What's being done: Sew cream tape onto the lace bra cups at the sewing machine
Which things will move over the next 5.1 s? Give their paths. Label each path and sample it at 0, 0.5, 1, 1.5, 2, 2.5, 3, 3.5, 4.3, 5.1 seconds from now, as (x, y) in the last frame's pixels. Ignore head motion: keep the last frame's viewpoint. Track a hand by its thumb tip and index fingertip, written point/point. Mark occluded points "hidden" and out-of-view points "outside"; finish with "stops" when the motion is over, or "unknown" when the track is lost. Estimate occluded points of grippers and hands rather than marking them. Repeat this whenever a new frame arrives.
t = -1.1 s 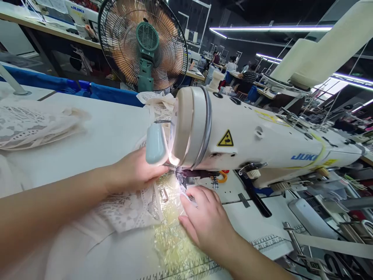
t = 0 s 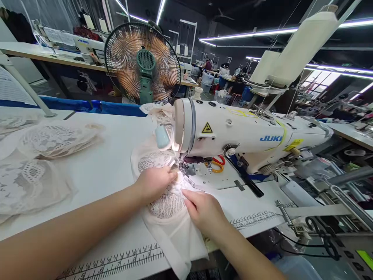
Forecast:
cream lace bra piece: (166, 201) (169, 200) (167, 191) (170, 190) (170, 180) (170, 179) (171, 177) (172, 174) (168, 163) (165, 161)
left hand: (165, 181)/(171, 179) (169, 179)/(174, 175) (166, 170)/(172, 169) (170, 182)/(174, 179) (165, 186)/(171, 174) (166, 173)/(171, 165) (167, 164)/(166, 161) (172, 162)/(170, 166) (182, 202)/(188, 204) (176, 192)/(185, 193)
right hand: (187, 201)/(180, 194) (190, 194)/(183, 190) (188, 190)/(183, 184) (201, 204)/(187, 198) (197, 199)/(183, 182) (197, 208)/(182, 176) (204, 218)/(184, 192) (208, 213)/(187, 197) (205, 212)/(191, 207) (203, 202)/(188, 195)

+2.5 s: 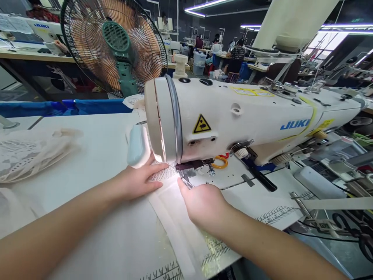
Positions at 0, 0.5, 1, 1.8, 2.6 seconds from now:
cream lace bra piece: (166, 187) (167, 184) (167, 182) (158, 172) (155, 168)
left hand: (160, 181)/(165, 168) (159, 170)/(159, 164) (164, 168)/(164, 171) (180, 225)/(190, 221) (173, 207)/(185, 203)
right hand: (202, 219)/(180, 180) (211, 231)/(184, 200) (215, 225)/(188, 207) (211, 224)/(194, 219) (208, 211)/(190, 203)

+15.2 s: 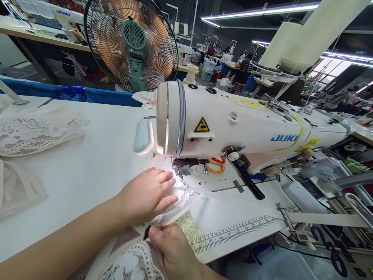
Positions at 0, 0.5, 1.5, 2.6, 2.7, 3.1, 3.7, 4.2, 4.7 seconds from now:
cream lace bra piece: (149, 229) (147, 228) (128, 211) (126, 192) (127, 190) (123, 183) (112, 190) (149, 213) (152, 210)
left hand: (176, 195)/(175, 183) (173, 194)/(170, 177) (164, 228)/(177, 216) (168, 183)/(178, 183) (168, 180)/(176, 180) (165, 171)/(171, 169) (139, 183)/(134, 197) (159, 178)/(157, 179) (164, 176)/(161, 183)
right hand: (148, 226)/(130, 206) (145, 233)/(125, 228) (196, 218)/(183, 217) (196, 214)/(177, 181) (196, 214)/(176, 181) (197, 213)/(177, 179) (186, 214)/(182, 217) (165, 227)/(160, 237) (176, 217)/(178, 235)

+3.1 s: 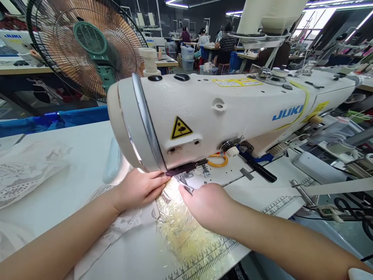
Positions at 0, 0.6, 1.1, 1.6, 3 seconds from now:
cream lace bra piece: (119, 210) (105, 225) (154, 238) (158, 230) (159, 221)
left hand: (163, 183)/(171, 178) (136, 207)/(135, 223) (157, 195)/(155, 197) (164, 189)/(163, 196) (157, 193)/(166, 192)
right hand: (210, 217)/(180, 186) (196, 225)/(194, 227) (176, 249)/(173, 261) (187, 232)/(193, 252) (182, 216)/(179, 197)

